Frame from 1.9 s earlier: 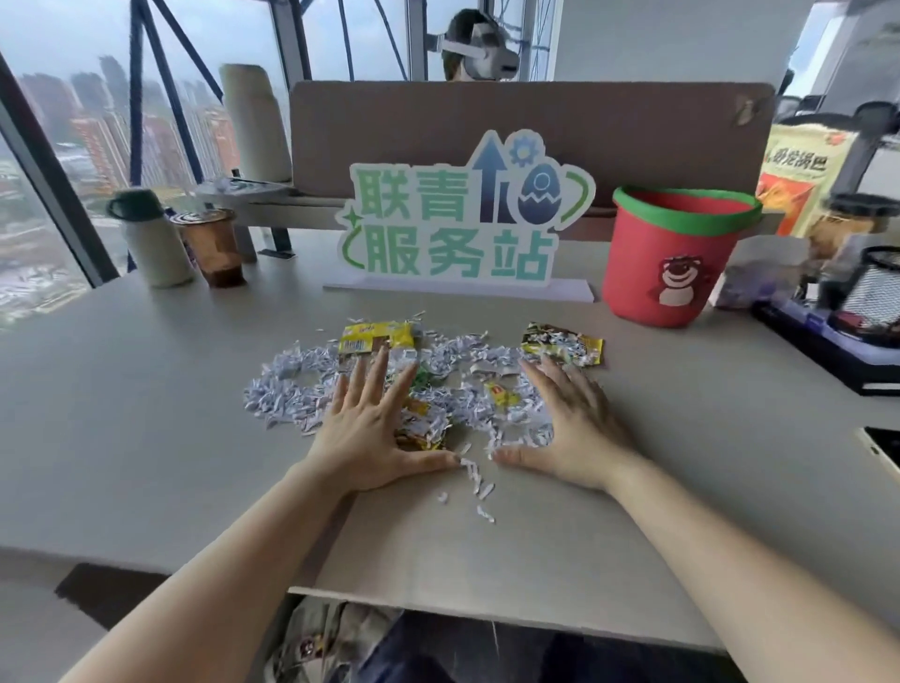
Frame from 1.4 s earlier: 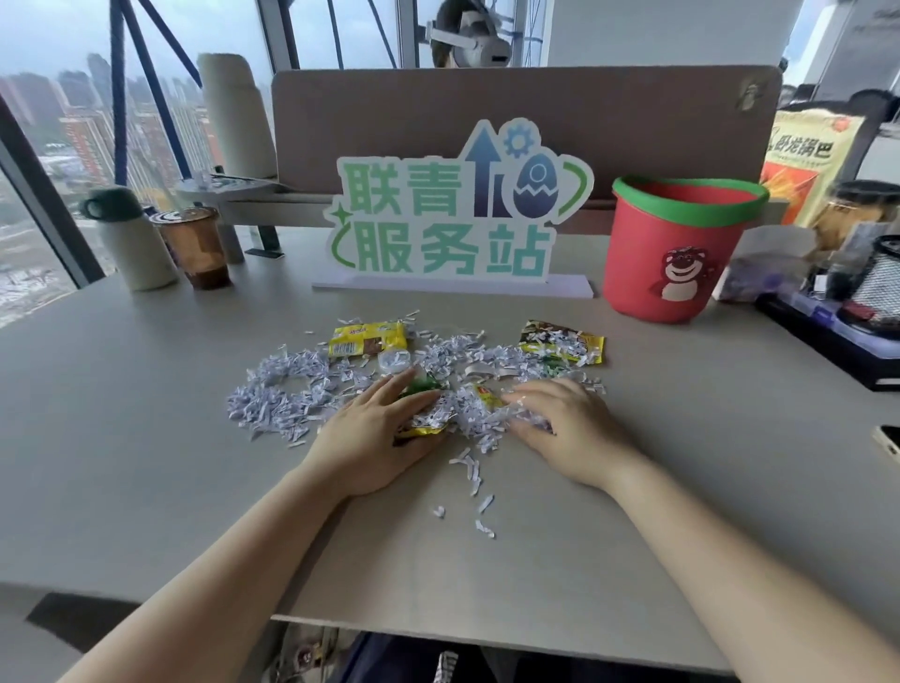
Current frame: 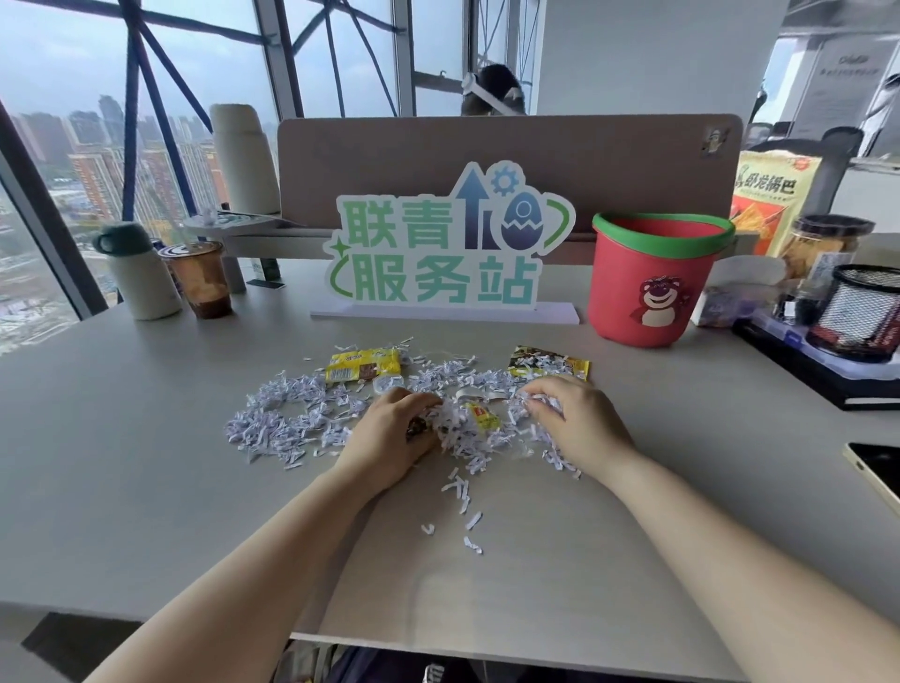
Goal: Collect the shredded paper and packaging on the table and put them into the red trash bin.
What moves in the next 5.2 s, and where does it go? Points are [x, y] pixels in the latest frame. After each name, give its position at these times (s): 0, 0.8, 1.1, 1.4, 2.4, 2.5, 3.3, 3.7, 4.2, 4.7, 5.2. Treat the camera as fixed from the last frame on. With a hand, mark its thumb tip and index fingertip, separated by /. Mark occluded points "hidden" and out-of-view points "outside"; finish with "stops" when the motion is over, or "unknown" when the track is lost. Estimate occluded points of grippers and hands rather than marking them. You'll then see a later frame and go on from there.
white shredded paper: [464, 413] [499, 355] [535, 316] [615, 217] [500, 433] [500, 433] [500, 433] [468, 419] [452, 417] [469, 418] [478, 416]
black and yellow snack wrapper: [550, 366] [550, 366] [550, 366] [550, 366] [550, 366] [550, 366] [550, 366] [516, 366] [514, 377] stops
small yellow candy wrapper: [482, 415] [482, 415] [482, 415] [482, 415] [482, 415] [482, 415] [482, 415] [482, 415] [514, 431] [509, 432] [521, 428]
yellow and brown wrapper: [418, 427] [481, 352] [522, 314] [597, 213] hidden hidden hidden hidden hidden hidden hidden
left hand: [433, 435]/[438, 396] [494, 359]/[499, 322] [533, 321]/[537, 286] [605, 222]/[611, 190] [630, 229]/[624, 199] [612, 241]/[604, 205] [511, 375]/[504, 354] [480, 397]/[462, 362] [438, 448]/[419, 395] [464, 446]/[456, 398] [465, 434]/[470, 413]
right hand: [531, 401]/[524, 391] [565, 352]/[555, 344] [604, 305]/[593, 297] [669, 207]/[663, 208] [672, 196]/[677, 203] [675, 208]/[680, 200] [580, 377]/[581, 365] [512, 412]/[521, 362] [484, 442]/[493, 386] [474, 439]/[481, 385] [502, 439]/[500, 411]

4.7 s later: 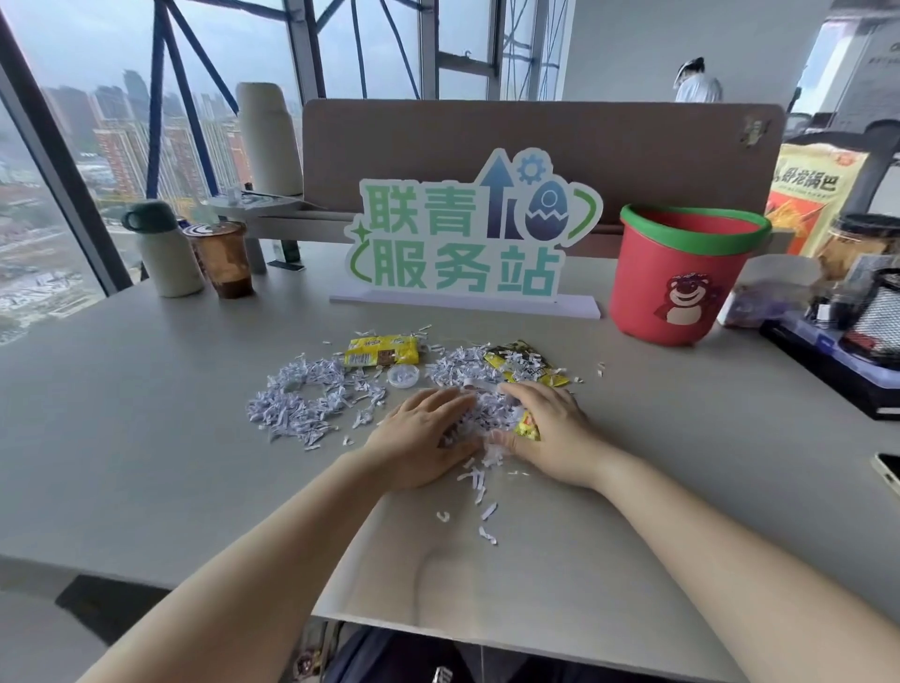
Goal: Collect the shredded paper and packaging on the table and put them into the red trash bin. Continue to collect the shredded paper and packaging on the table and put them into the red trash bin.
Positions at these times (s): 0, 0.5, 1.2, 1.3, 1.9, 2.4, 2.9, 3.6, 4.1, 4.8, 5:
white shredded paper: [485, 408] [494, 407] [500, 398] [513, 378] [635, 226] [685, 198] [591, 270] [461, 369] [461, 369] [461, 369] [455, 382]
small yellow candy wrapper: [526, 425] [538, 421] [552, 391] [562, 374] [678, 227] hidden hidden hidden hidden hidden hidden
left hand: [481, 437]/[474, 388] [482, 425]/[487, 404] [487, 391]/[488, 381] [494, 373]/[495, 362] [625, 226]/[621, 226] [682, 191]/[672, 197] [692, 194]/[696, 201] [571, 366]/[563, 345] [603, 343]/[595, 322] [516, 376]/[519, 345] [442, 402]/[416, 356]
right hand: [491, 430]/[500, 377] [519, 431]/[518, 404] [535, 393]/[536, 386] [545, 376]/[546, 370] [657, 224]/[656, 226] [706, 210]/[692, 205] [703, 208]/[698, 215] [653, 377]/[668, 351] [618, 358]/[619, 338] [554, 393]/[547, 370] [520, 406]/[541, 369]

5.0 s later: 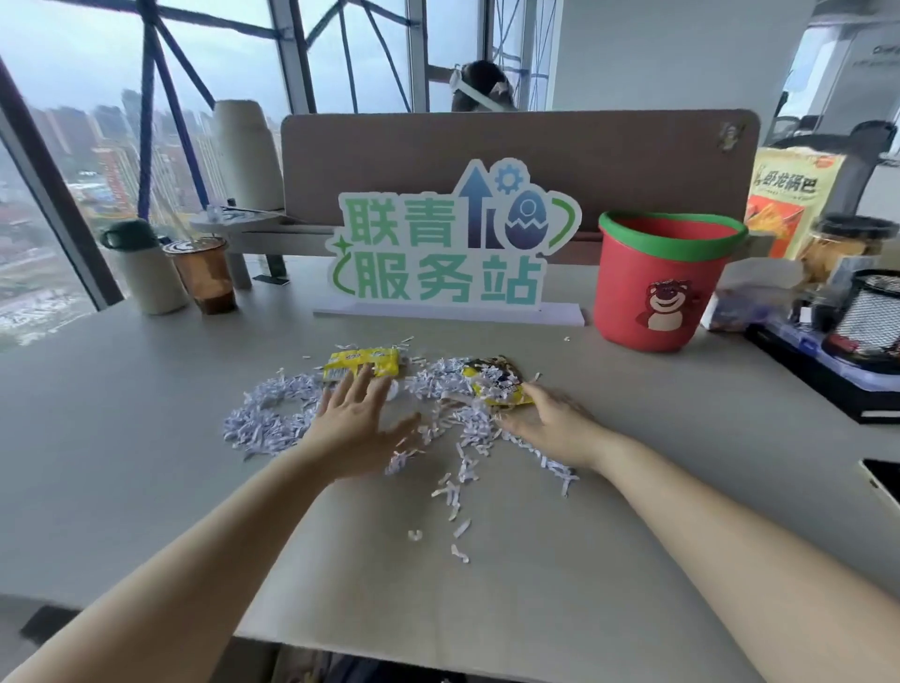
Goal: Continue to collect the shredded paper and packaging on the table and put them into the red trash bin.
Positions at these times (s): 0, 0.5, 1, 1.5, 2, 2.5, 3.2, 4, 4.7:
white shredded paper: [436, 394] [418, 401] [414, 391] [379, 402] [385, 405] [400, 389] [486, 419] stops
black and yellow snack wrapper: [496, 382] [470, 386] [461, 384] [430, 393] [427, 392] [457, 353] [575, 288] hidden hidden
left hand: [418, 416]/[393, 369] [367, 452]/[316, 390] [374, 426]/[340, 362] [352, 413]/[344, 381] [353, 412]/[356, 388] [389, 359]/[395, 336] [527, 278]/[534, 263] [662, 206]/[667, 203] [601, 270]/[603, 250]
right hand: [497, 418]/[521, 379] [460, 471]/[485, 366] [430, 415]/[439, 364] [420, 400]/[417, 382] [422, 402]/[418, 390] [450, 360]/[446, 346] [578, 280]/[584, 284] [668, 213]/[672, 205] [647, 273]/[637, 278]

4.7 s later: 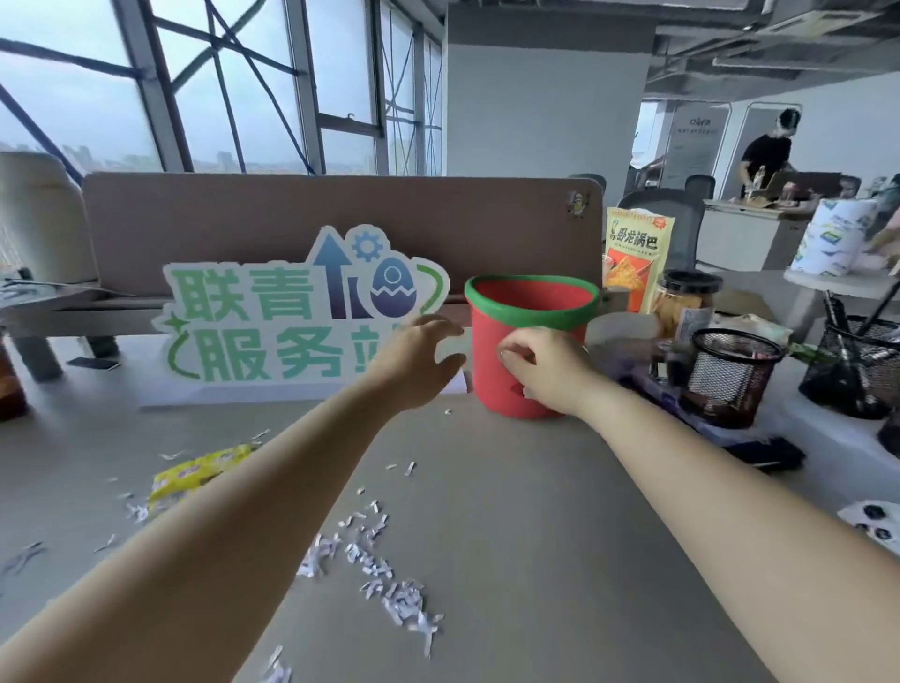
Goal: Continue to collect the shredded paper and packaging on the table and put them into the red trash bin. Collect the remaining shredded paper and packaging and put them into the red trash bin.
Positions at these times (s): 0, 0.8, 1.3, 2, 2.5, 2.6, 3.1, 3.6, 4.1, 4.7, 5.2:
white shredded paper: [366, 563] [366, 563] [244, 567] [169, 575] [192, 560] [195, 559] [198, 560] [138, 634] [185, 594] [207, 582] [173, 583]
yellow snack wrapper: [201, 472] [201, 472] [201, 472] [201, 472] [183, 485] [176, 490] [182, 503] [166, 529] [166, 529] [166, 529] [175, 525]
left hand: [461, 351]/[463, 327] [368, 469]/[365, 452] [234, 560]/[249, 529] [132, 581]/[133, 530] [118, 521]/[95, 494] [148, 520]/[139, 482] [159, 533]/[172, 503] [138, 643]/[117, 567] [189, 625]/[167, 542] [197, 606]/[206, 556] [146, 608]/[149, 574]
right hand: [507, 352]/[499, 356] [407, 437]/[423, 417] [310, 523]/[315, 483] [256, 508]/[270, 489] [216, 480]/[225, 451] [214, 481]/[220, 463] [255, 519]/[258, 489] [295, 657]/[331, 520] [215, 615]/[268, 495] [218, 612]/[234, 504] [202, 580]/[203, 526]

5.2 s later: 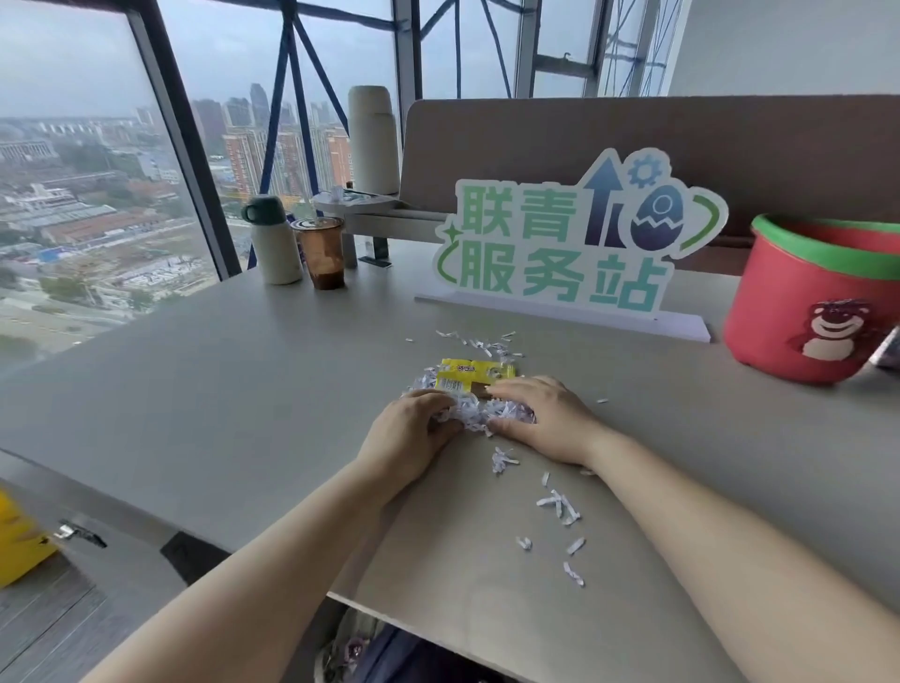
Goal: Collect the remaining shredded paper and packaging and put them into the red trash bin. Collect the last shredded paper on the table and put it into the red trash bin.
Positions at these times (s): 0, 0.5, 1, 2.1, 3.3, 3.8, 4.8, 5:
white shredded paper: [478, 411] [481, 411] [509, 384] [791, 208] hidden [575, 441] [482, 394] [483, 416]
yellow snack wrapper: [474, 375] [496, 378] [507, 368] [799, 203] hidden hidden hidden hidden
small clear plastic lid: hidden [471, 411] [492, 385] [757, 217] hidden hidden hidden hidden
left hand: [459, 422]/[456, 403] [458, 424]/[457, 407] [484, 398]/[479, 382] [762, 218]/[746, 213] [812, 205]/[836, 197] [574, 369]/[567, 342] [517, 456]/[487, 392] [489, 471]/[459, 389]
right hand: [490, 420]/[486, 384] [517, 410]/[515, 401] [554, 377]/[544, 373] [867, 198]/[851, 203] [854, 224]/[859, 207] [681, 400]/[693, 364] [531, 427]/[540, 395] [554, 552]/[560, 417]

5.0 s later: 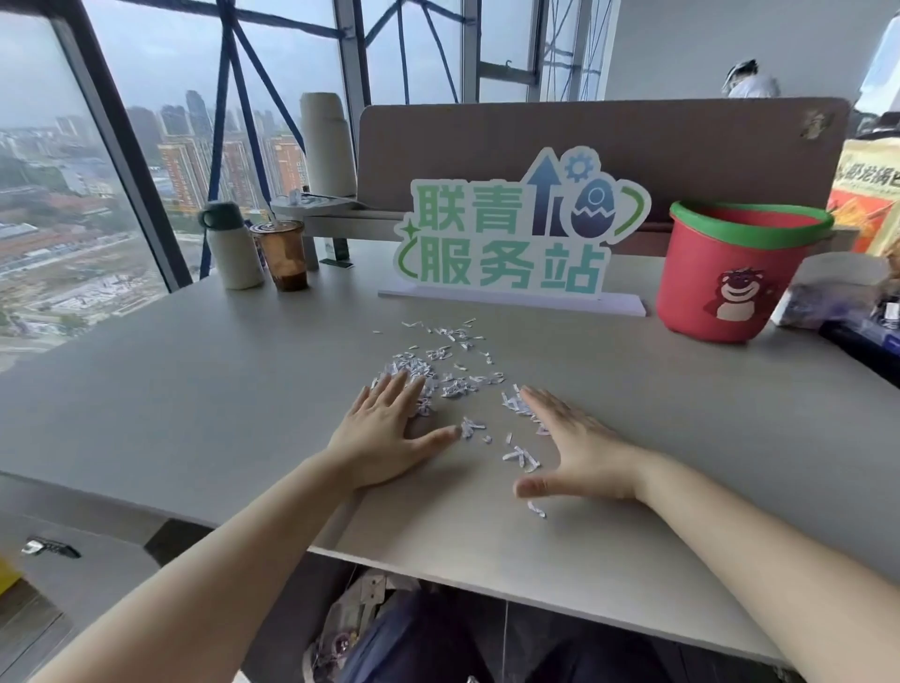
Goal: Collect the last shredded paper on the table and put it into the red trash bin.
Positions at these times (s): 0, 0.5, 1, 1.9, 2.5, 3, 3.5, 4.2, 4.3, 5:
white shredded paper: [450, 387] [450, 381] [446, 391] [453, 394] [452, 388] [454, 388] [451, 380] [487, 378] [499, 364] [619, 295]
left hand: [459, 433]/[426, 368] [448, 407]/[413, 349] [421, 325]/[390, 308] [433, 369]/[446, 360] [446, 403]/[425, 361] [442, 402]/[422, 355] [450, 394]/[443, 377] [465, 376]/[463, 368] [480, 367]/[477, 360] [609, 292]/[598, 292]
right hand: [517, 489]/[518, 384] [458, 418]/[494, 349] [458, 318]/[472, 307] [464, 370]/[447, 371] [456, 401]/[470, 357] [470, 404]/[474, 356] [454, 390]/[456, 372] [497, 367]/[498, 367] [511, 360]/[514, 358] [633, 296]/[633, 299]

